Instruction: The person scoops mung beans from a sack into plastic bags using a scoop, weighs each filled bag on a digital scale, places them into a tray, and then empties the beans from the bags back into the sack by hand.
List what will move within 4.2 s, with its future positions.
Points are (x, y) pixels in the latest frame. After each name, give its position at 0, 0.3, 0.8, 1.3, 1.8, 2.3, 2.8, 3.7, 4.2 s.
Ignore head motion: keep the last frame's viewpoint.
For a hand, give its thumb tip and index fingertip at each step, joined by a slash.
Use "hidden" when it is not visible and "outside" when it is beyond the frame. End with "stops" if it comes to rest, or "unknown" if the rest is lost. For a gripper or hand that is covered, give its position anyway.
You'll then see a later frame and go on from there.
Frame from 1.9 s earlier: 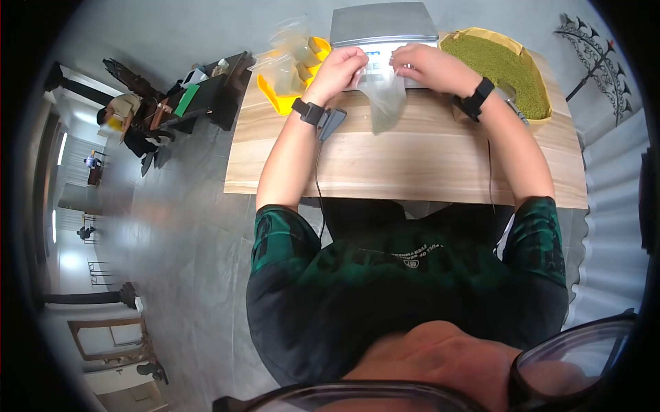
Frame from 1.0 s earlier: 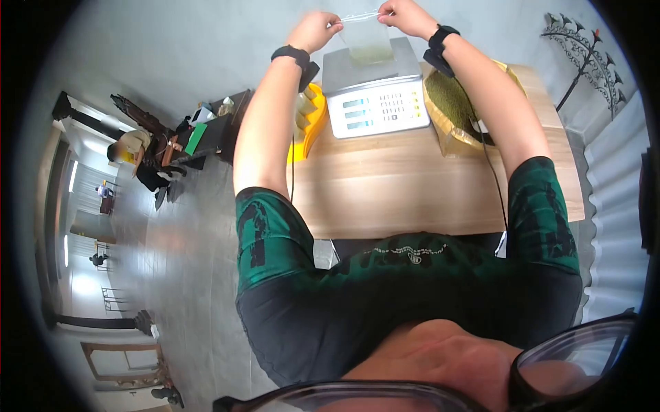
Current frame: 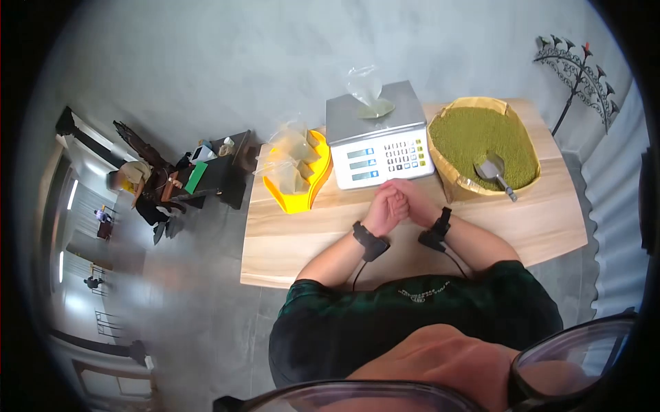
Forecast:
left hand: (395, 189)/(401, 195) (396, 195)/(404, 193) (398, 193)/(402, 202) (398, 193)/(403, 198) (398, 193)/(402, 199) (399, 193)/(402, 199) (398, 193)/(402, 200) (360, 122)/(350, 114) (358, 77)/(353, 77)
right hand: (394, 184)/(383, 190) (396, 187)/(384, 193) (394, 184)/(382, 193) (396, 184)/(385, 192) (396, 185)/(384, 195) (397, 185)/(385, 195) (396, 186)/(384, 195) (392, 186)/(394, 196) (391, 188)/(396, 197)

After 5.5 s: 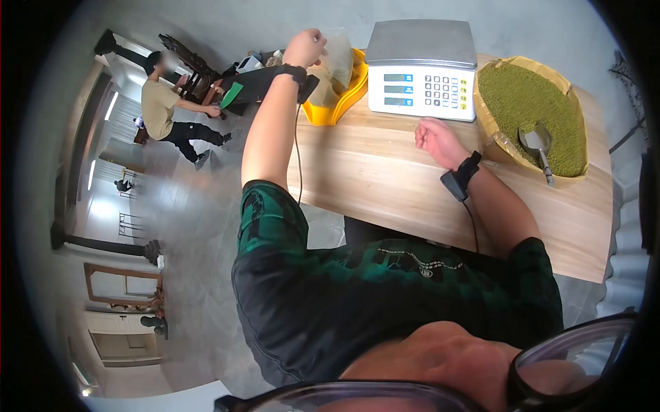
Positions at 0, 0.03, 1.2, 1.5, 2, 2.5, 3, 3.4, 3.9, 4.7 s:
left hand: (323, 41)/(321, 44) (326, 41)/(323, 45) (432, 117)/(434, 134) (434, 116)/(437, 137) (434, 126)/(435, 144) (437, 131)/(437, 141) (436, 127)/(437, 141) (437, 127)/(435, 142) (404, 94)/(402, 95) (343, 44)/(338, 48)
right hand: (422, 121)/(425, 131) (422, 121)/(425, 131) (432, 112)/(411, 119) (432, 116)/(414, 120) (432, 121)/(415, 121) (429, 117)/(412, 119) (429, 114)/(413, 119) (429, 115)/(412, 120) (426, 118)/(415, 124) (422, 120)/(411, 124)

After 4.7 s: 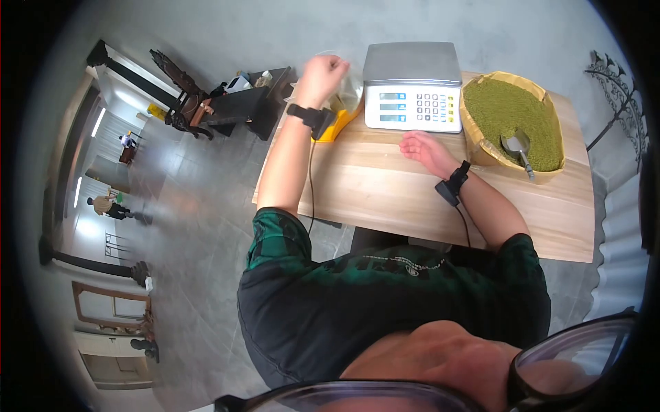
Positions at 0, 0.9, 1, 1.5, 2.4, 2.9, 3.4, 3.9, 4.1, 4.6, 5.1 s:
clear plastic zip bag: (348, 87) (492, 186) (532, 162) (535, 124) (525, 104) (530, 101) (525, 99) (529, 103) (529, 102) (496, 109) (375, 161)
left hand: (347, 66)/(342, 69) (428, 145)/(435, 155) (433, 149)/(437, 161) (432, 149)/(436, 162) unknown
right hand: (416, 134)/(405, 138) (516, 192)/(498, 180) (559, 178)/(549, 164) (557, 107)/(557, 105) (538, 85)/(537, 67) (541, 84)/(550, 90) (543, 79)/(549, 83) (544, 82)/(551, 87) (547, 82)/(554, 86) (533, 121)/(530, 116) (423, 155)/(415, 150)

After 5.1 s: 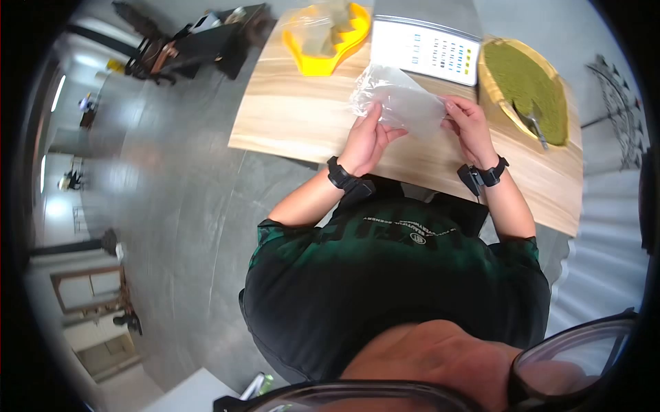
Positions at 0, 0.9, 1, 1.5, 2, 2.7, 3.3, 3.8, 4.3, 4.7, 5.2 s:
clear plastic zip bag: (398, 102) (307, 109) (309, 118) stops
clear plastic zip bag: (312, 34) (312, 34) (312, 34) (312, 34) (316, 34) (361, 54) (480, 139) (572, 111) (546, 91) (547, 82) (555, 80)
left hand: (375, 101)/(394, 95) (310, 128)/(305, 102) (324, 142)/(312, 114) (306, 72)/(292, 48) (303, 29)/(298, 28) (368, 23)/(362, 27) (456, 137)/(468, 122) (392, 143)/(395, 143) (382, 137)/(385, 139) stops
right hand: (450, 103)/(439, 96) (418, 99)/(414, 105) (417, 99)/(413, 105) (417, 102)/(415, 107) (416, 101)/(413, 106) (422, 96)/(398, 98) (495, 148)/(477, 136) (595, 131)/(589, 123) (563, 71)/(568, 71) (554, 59)/(563, 59) (570, 67)/(573, 71)

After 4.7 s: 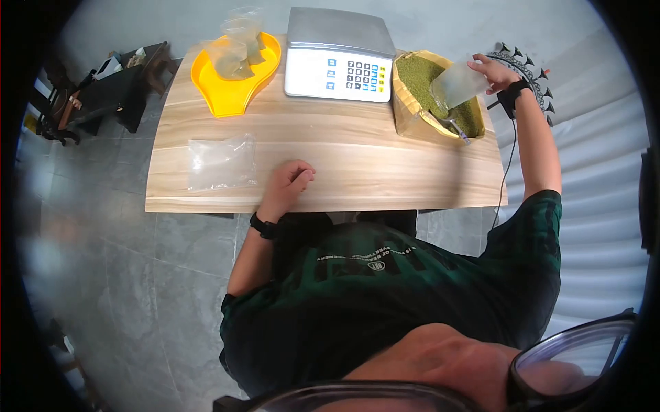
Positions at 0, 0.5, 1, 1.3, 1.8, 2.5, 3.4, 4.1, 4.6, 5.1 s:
clear plastic zip bag: (459, 83) (467, 80) (466, 76) (466, 75) (474, 64) (271, 140) (222, 162) stops
clear plastic zip bag: (230, 59) (230, 59) (230, 59) (230, 59) (230, 59) (230, 59) (234, 56) (356, 92) (438, 135) (478, 104)
left hand: (309, 172)/(312, 174) (310, 174)/(312, 175) (309, 173)/(312, 174) (309, 173)/(312, 174) (308, 171)/(312, 170) (247, 153)/(245, 131) (220, 56)/(221, 42) (370, 66)/(361, 73) (424, 111)/(426, 114) (362, 108)/(372, 119)
right hand: (468, 62)/(473, 59) (482, 66)/(485, 68) (487, 66)/(490, 64) (489, 66)/(492, 65) (497, 71)/(496, 71) (344, 146)/(339, 144) (343, 145)/(339, 150) (376, 114)/(346, 112) (467, 147)/(448, 135) (507, 111)/(502, 111)

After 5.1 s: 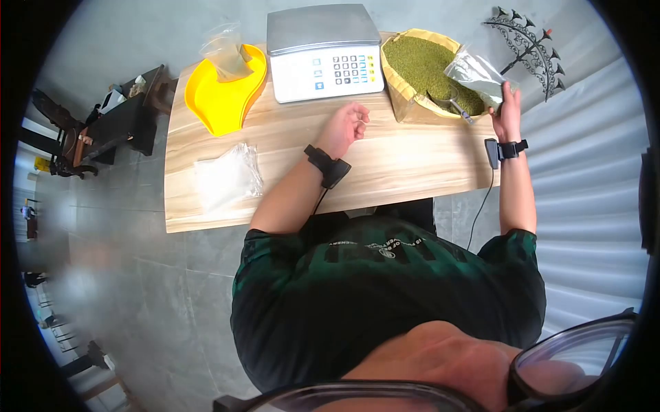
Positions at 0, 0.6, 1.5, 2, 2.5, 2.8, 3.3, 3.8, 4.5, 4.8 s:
clear plastic zip bag: (476, 78) (459, 65) (464, 51) (460, 48) (461, 43) (382, 92) (295, 145) (231, 175) (240, 174) (240, 174)
left hand: (352, 104)/(365, 113) (350, 102)/(364, 113) (350, 102)/(365, 113) (351, 102)/(365, 114) (367, 113)/(380, 116) (360, 113)/(367, 94) (264, 165)/(272, 143) (234, 188)/(213, 165) (210, 59)/(208, 56) (218, 36)/(212, 39)
right hand: (508, 82)/(504, 83) (463, 38)/(471, 32) (478, 35)/(477, 20) (475, 33)/(475, 21) (481, 39)/(482, 31) (415, 84)/(407, 77) (331, 115)/(317, 120) (331, 116)/(317, 130) (330, 125)/(320, 133) (328, 124)/(319, 133)

